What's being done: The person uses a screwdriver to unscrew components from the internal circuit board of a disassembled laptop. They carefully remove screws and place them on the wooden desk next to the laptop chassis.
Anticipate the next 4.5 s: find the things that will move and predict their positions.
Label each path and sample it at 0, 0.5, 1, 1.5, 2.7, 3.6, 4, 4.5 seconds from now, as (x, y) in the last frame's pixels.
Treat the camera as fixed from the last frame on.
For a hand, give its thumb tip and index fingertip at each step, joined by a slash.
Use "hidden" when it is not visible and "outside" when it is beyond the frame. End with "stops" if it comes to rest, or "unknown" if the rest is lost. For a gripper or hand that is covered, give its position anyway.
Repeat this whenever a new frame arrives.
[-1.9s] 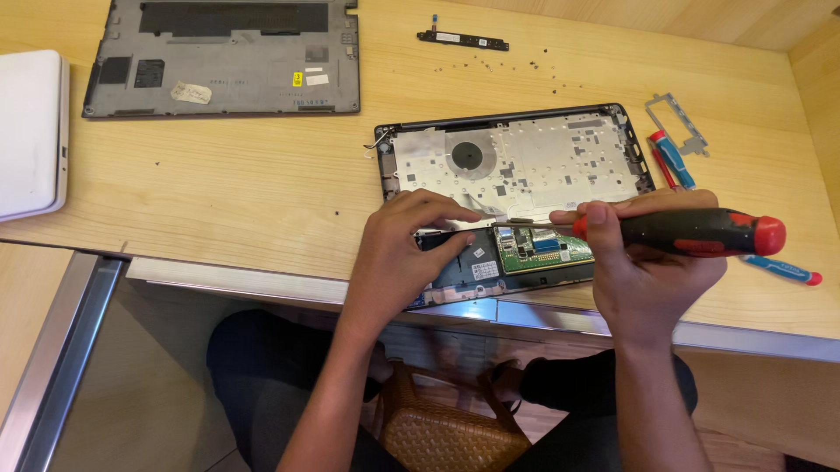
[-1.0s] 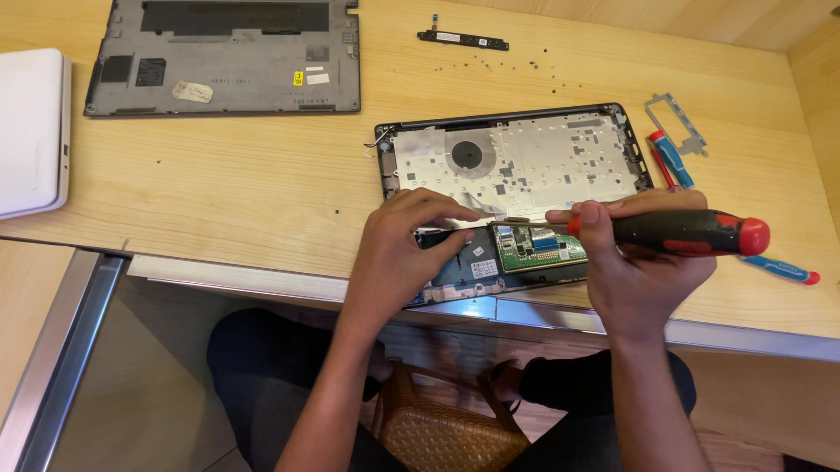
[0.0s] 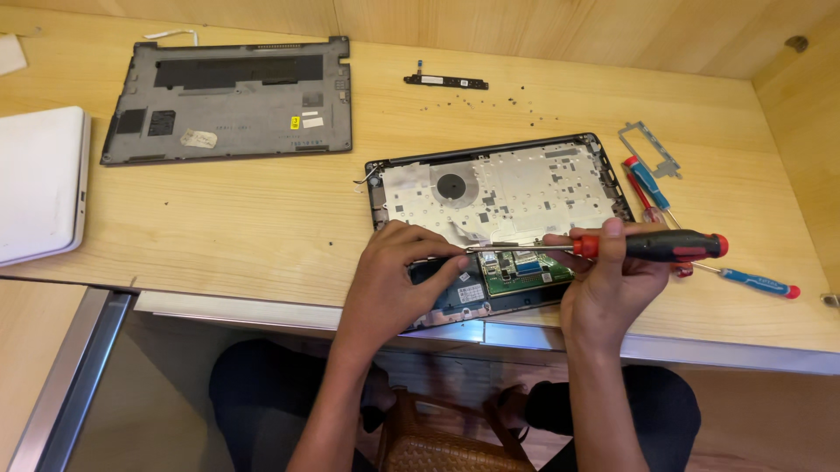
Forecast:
large red and black screwdriver: (635, 245) (633, 247) (634, 249) (634, 251) (632, 261) (626, 265) stops
right hand: (614, 216)/(608, 236) (612, 219)/(610, 235) (615, 221)/(612, 235) (614, 226)/(612, 238) (615, 238)/(613, 250) (604, 243)/(608, 253) (610, 240)/(612, 251) (594, 248)/(604, 257)

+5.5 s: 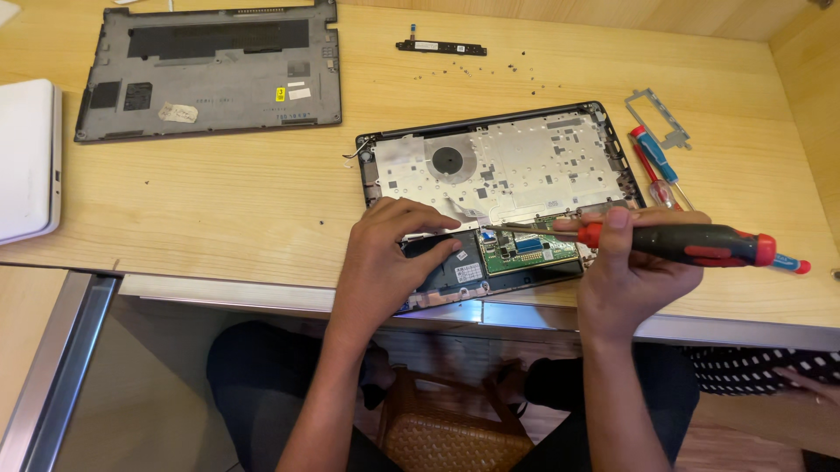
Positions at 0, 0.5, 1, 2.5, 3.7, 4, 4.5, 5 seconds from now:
large red and black screwdriver: (650, 240) (627, 215) (622, 217) (611, 218) stops
right hand: (621, 203)/(631, 226) (580, 183)/(595, 208) (578, 181)/(590, 209) (568, 183)/(585, 210) (563, 180)/(579, 206) stops

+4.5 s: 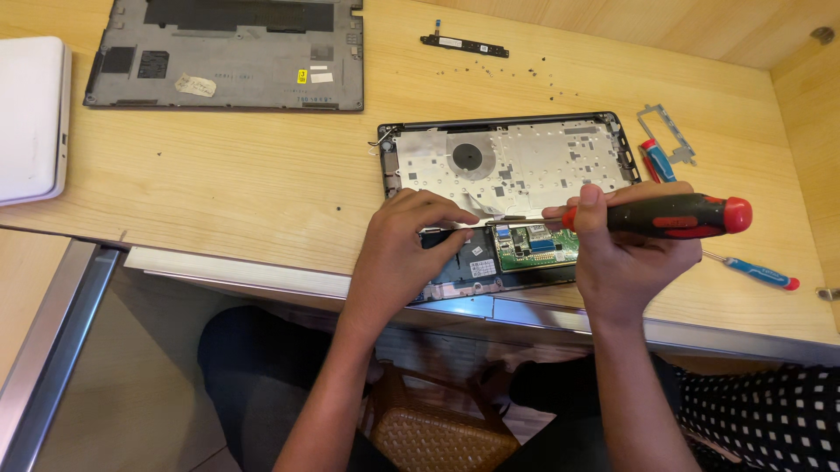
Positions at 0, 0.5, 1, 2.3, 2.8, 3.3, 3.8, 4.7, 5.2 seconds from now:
large red and black screwdriver: (633, 218) (636, 218) (636, 220) (649, 225) (655, 225) (654, 226) (653, 227) (648, 226) (657, 227)
left hand: (469, 232)/(474, 223) (470, 232)/(475, 222) (470, 232)/(475, 224) (478, 240)/(483, 227) (476, 243)/(478, 232) (476, 244)/(476, 236) (474, 247)/(474, 241) (474, 244)/(475, 236) (473, 246)/(478, 230)
right hand: (591, 181)/(602, 210) (591, 181)/(607, 213) (593, 185)/(605, 215) (631, 190)/(630, 213) (636, 192)/(632, 211) (637, 194)/(629, 215) (632, 195)/(626, 216) (629, 193)/(626, 213) (639, 191)/(633, 213)

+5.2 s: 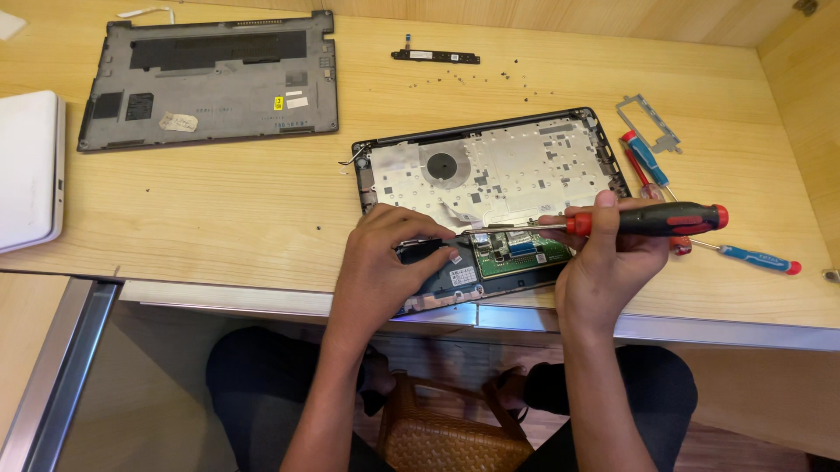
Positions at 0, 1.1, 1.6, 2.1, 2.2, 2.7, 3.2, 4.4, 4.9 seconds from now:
left hand: (450, 254)/(451, 238) (448, 252)/(452, 237) (449, 251)/(451, 239) (450, 251)/(452, 239) (449, 250)/(451, 240) (448, 250)/(450, 239) (442, 207)/(444, 198) (471, 249)/(471, 224) (475, 241)/(477, 220)
right hand: (607, 186)/(605, 209) (608, 190)/(610, 211) (604, 190)/(608, 209) (603, 194)/(609, 214) (600, 192)/(605, 214) (603, 191)/(609, 214) (609, 190)/(612, 213) (620, 175)/(616, 199) (624, 181)/(621, 204)

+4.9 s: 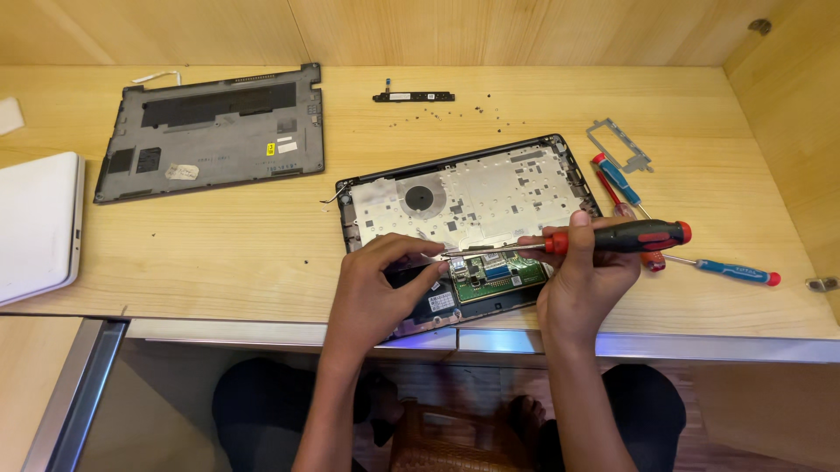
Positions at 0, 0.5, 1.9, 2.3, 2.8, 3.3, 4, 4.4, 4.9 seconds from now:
large red and black screwdriver: (604, 239) (609, 244) (604, 246) (606, 248) (605, 250) (605, 250) (593, 248) (544, 205) (550, 182)
left hand: (446, 270)/(445, 250) (437, 257)/(445, 254) (448, 268)/(447, 254) (445, 269)/(448, 265) (444, 272)/(446, 272) (444, 273)/(445, 273) (440, 277)/(444, 276) (436, 284)/(441, 282) (428, 283)/(432, 285)
right hand: (582, 207)/(583, 228) (588, 213)/(588, 231) (581, 219)/(584, 236) (582, 219)/(585, 236) (581, 225)/(585, 240) (580, 223)/(583, 239) (569, 219)/(576, 243) (491, 194)/(508, 218) (494, 159)/(516, 188)

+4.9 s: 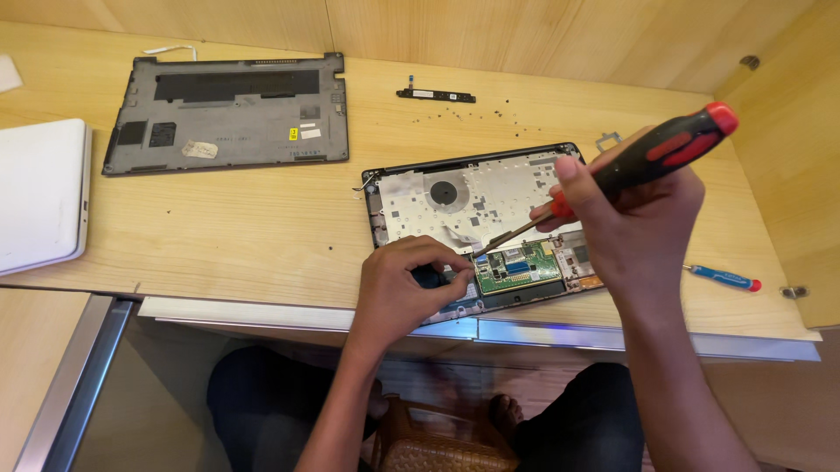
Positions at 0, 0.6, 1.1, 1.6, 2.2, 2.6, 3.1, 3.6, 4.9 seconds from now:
large red and black screwdriver: (606, 181) (591, 207) (594, 209) (611, 204) (592, 210) (581, 205) (577, 206) (590, 190) (551, 223)
left hand: (467, 272)/(471, 274) (466, 272)/(466, 274) (460, 269)/(463, 272) (455, 268)/(458, 267) (456, 269)/(460, 270) (458, 271)/(463, 270) (461, 270)/(466, 269) (445, 252)/(457, 238) (462, 257)/(468, 241)
right hand: (554, 156)/(572, 184) (536, 184)/(553, 213) (544, 180)/(560, 211) (575, 173)/(579, 197) (551, 181)/(563, 195) (535, 180)/(550, 206) (531, 184)/(549, 207) (553, 161)/(567, 182) (544, 208)/(547, 214)

